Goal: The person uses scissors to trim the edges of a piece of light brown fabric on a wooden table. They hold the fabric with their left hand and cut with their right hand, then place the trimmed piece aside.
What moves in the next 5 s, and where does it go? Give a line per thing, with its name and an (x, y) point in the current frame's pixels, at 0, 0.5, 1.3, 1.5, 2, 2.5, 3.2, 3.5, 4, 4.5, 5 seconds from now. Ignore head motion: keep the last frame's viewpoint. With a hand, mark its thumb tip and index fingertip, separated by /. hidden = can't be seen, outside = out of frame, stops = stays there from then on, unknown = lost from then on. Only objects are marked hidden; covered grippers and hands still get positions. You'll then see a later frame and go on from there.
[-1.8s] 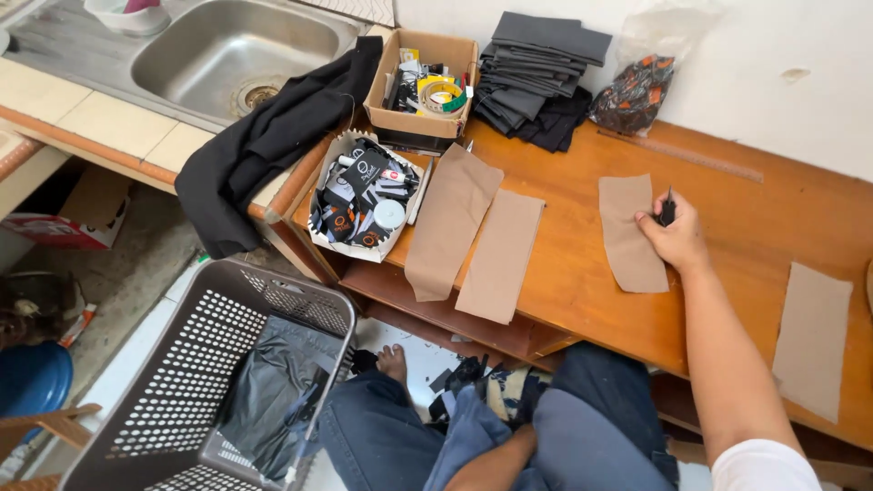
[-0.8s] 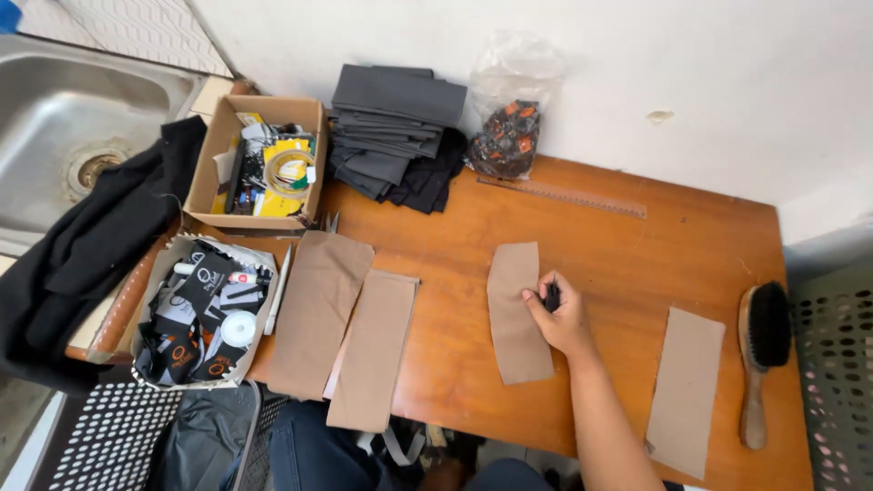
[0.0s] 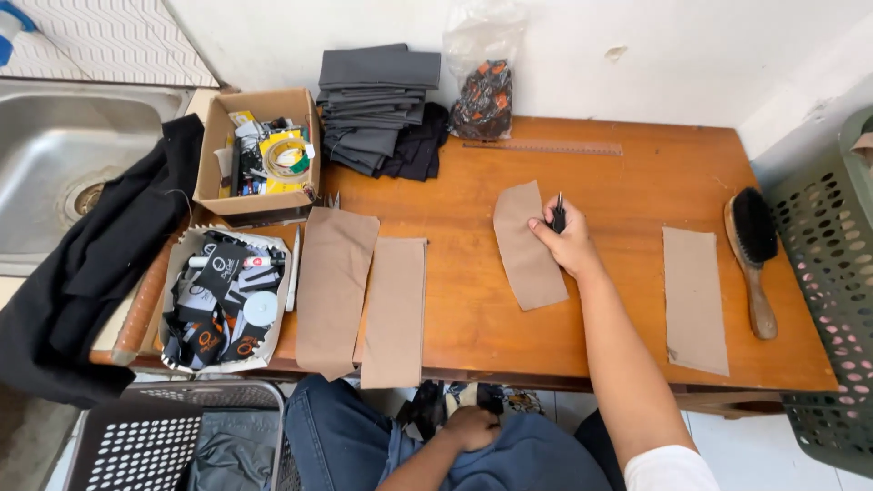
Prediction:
light brown fabric strip: (527, 245) (524, 241) (525, 239) (526, 241) (532, 245) (527, 243) (535, 236) (535, 243) (530, 234) (515, 188) (508, 179)
black thread snips: (558, 215) (555, 213) (558, 206) (558, 208) (565, 214) (560, 213) (573, 206) (574, 210) (585, 201) (584, 169) (570, 185)
blue-grey cloth: (518, 457) (532, 446) (504, 437) (492, 436) (495, 430) (495, 450) outside (385, 459) (432, 424) stops
left hand: (501, 423)/(494, 431) (526, 417)/(494, 433) (463, 396)/(446, 418) (467, 397)/(448, 418) (481, 400)/(466, 410) (462, 399)/(457, 414) outside (358, 425)/(347, 423) (525, 273)/(493, 233) (508, 173)/(512, 169) (534, 181)/(525, 158)
right hand: (534, 216)/(553, 218) (531, 217)/(550, 220) (533, 214)/(553, 215) (534, 215)/(554, 217) (539, 218)/(559, 221) (537, 215)/(555, 219) (547, 208)/(565, 211) (546, 212)/(567, 215) (548, 199)/(570, 203) (552, 159)/(564, 173) (533, 193)/(559, 191)

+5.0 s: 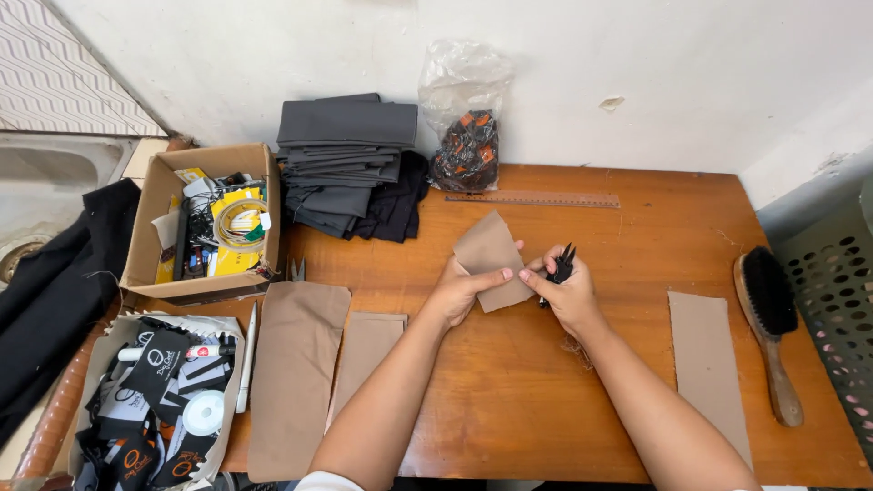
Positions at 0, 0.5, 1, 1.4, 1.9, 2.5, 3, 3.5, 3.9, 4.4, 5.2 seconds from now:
light brown fabric strip: (491, 261) (493, 262) (498, 264) (496, 271) (500, 269) (502, 273) (505, 277) (505, 283) (505, 282) (503, 282) (504, 268)
black thread snips: (562, 266) (547, 268) (555, 265) (564, 269) (559, 268) (553, 267) (551, 272) (550, 287) (550, 278) (548, 277) (549, 259)
left hand: (520, 272)/(509, 240) (523, 271)/(508, 245) (525, 274)/(512, 252) (519, 276)/(507, 256) (524, 271)/(510, 249) (515, 270)/(511, 257) (516, 272)/(513, 264) (516, 277)/(516, 268) (517, 277)/(518, 273) (516, 280)/(520, 281) (523, 277)/(516, 264)
right hand: (519, 273)/(549, 272) (519, 269)/(529, 268) (530, 264)/(533, 262) (541, 263)/(535, 259) (536, 265)/(533, 261) (535, 257)/(534, 261) (535, 260)/(543, 273) (535, 263)/(544, 279) (533, 259)/(541, 274) (531, 259)/(539, 274) (529, 259)/(530, 257)

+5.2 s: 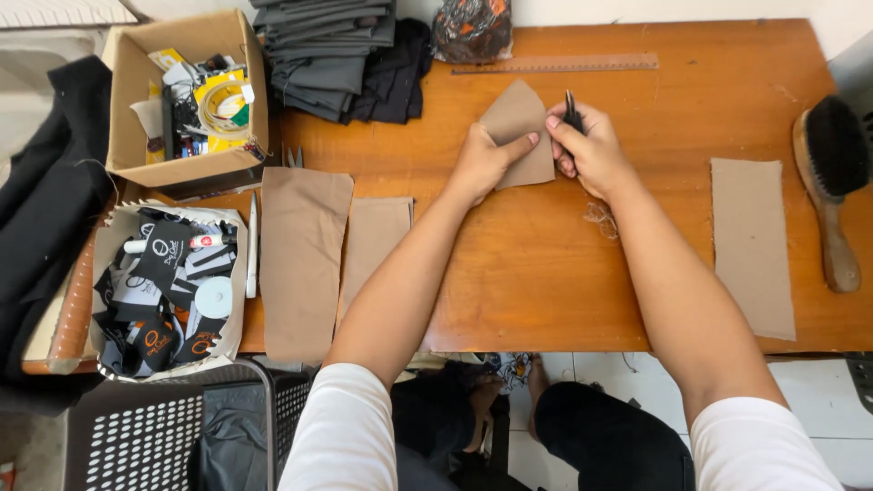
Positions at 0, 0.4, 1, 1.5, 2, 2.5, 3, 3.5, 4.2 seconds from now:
light brown fabric strip: (520, 132) (520, 138) (522, 143) (521, 138) (515, 134) (517, 138) (524, 136) (511, 111) (527, 133)
black thread snips: (572, 117) (572, 125) (577, 138) (581, 127) (585, 132) (581, 133) (595, 114) (578, 125) (583, 121)
left hand: (541, 135)/(534, 125) (548, 142)/(536, 128) (548, 150)/(536, 132) (548, 141)/(536, 125) (545, 130)/(530, 119) (542, 131)/(530, 122) (550, 140)/(533, 115) (557, 134)/(532, 102) (550, 127)/(547, 104)
right hand: (549, 120)/(550, 119) (547, 127)/(548, 122) (550, 140)/(551, 133) (555, 133)/(554, 127) (558, 140)/(554, 130) (556, 144)/(552, 131) (567, 114)/(566, 110) (547, 137)/(552, 129) (550, 130)/(555, 123)

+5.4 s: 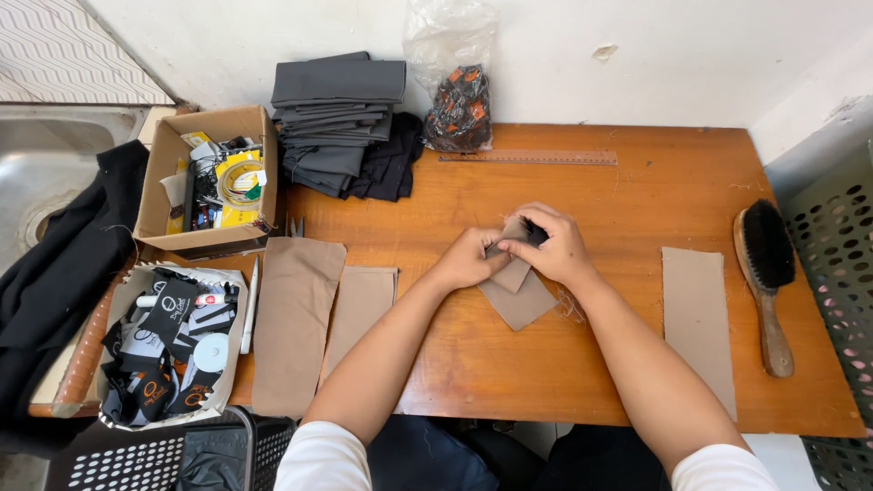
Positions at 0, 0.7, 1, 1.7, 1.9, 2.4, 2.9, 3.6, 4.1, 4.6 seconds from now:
light brown fabric strip: (514, 277) (509, 279) (510, 277) (486, 236) (504, 237) (503, 224) (476, 206) (491, 210) (487, 205) (483, 203)
black thread snips: (533, 232) (554, 216) (573, 206) (535, 231) (553, 217) (559, 210) (562, 206) (544, 217) stops
left hand: (515, 256)/(509, 261) (515, 260)/(519, 256) (515, 257)/(516, 257) (463, 187)/(483, 182) (491, 219)/(501, 201) (507, 229)/(509, 213) (475, 202)/(477, 192) (493, 219)/(500, 212) (488, 210)/(491, 191) (484, 208)/(486, 190)
right hand: (499, 241)/(508, 218) (519, 218)/(525, 210) (551, 193)/(545, 198) (506, 237)/(513, 227) (522, 217)/(529, 209) (534, 203)/(531, 204) (540, 198)/(534, 211) (514, 227)/(523, 197) (509, 233)/(520, 205) (511, 233)/(519, 204)

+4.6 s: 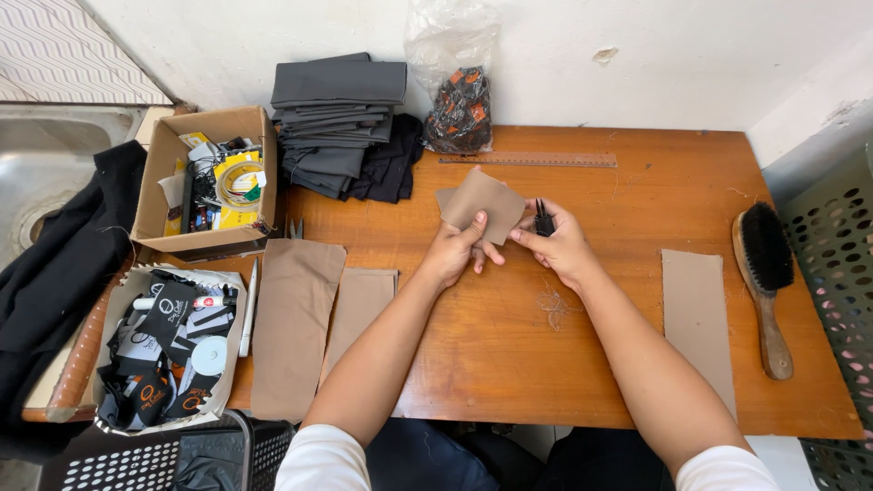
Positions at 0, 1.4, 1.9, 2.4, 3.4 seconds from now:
light brown fabric strip: (484, 205) (495, 199) (508, 198) (510, 233) (336, 368)
black thread snips: (542, 220) (583, 203) (573, 205) (563, 214) (326, 280)
left hand: (485, 210)/(487, 192) (430, 185)/(435, 184) (461, 196)/(460, 189) (465, 267)/(467, 259) (336, 442)/(354, 448)
right hand: (511, 235)/(520, 206) (555, 195)/(565, 198) (548, 194)/(559, 197) (534, 210)/(549, 216) (316, 298)/(317, 283)

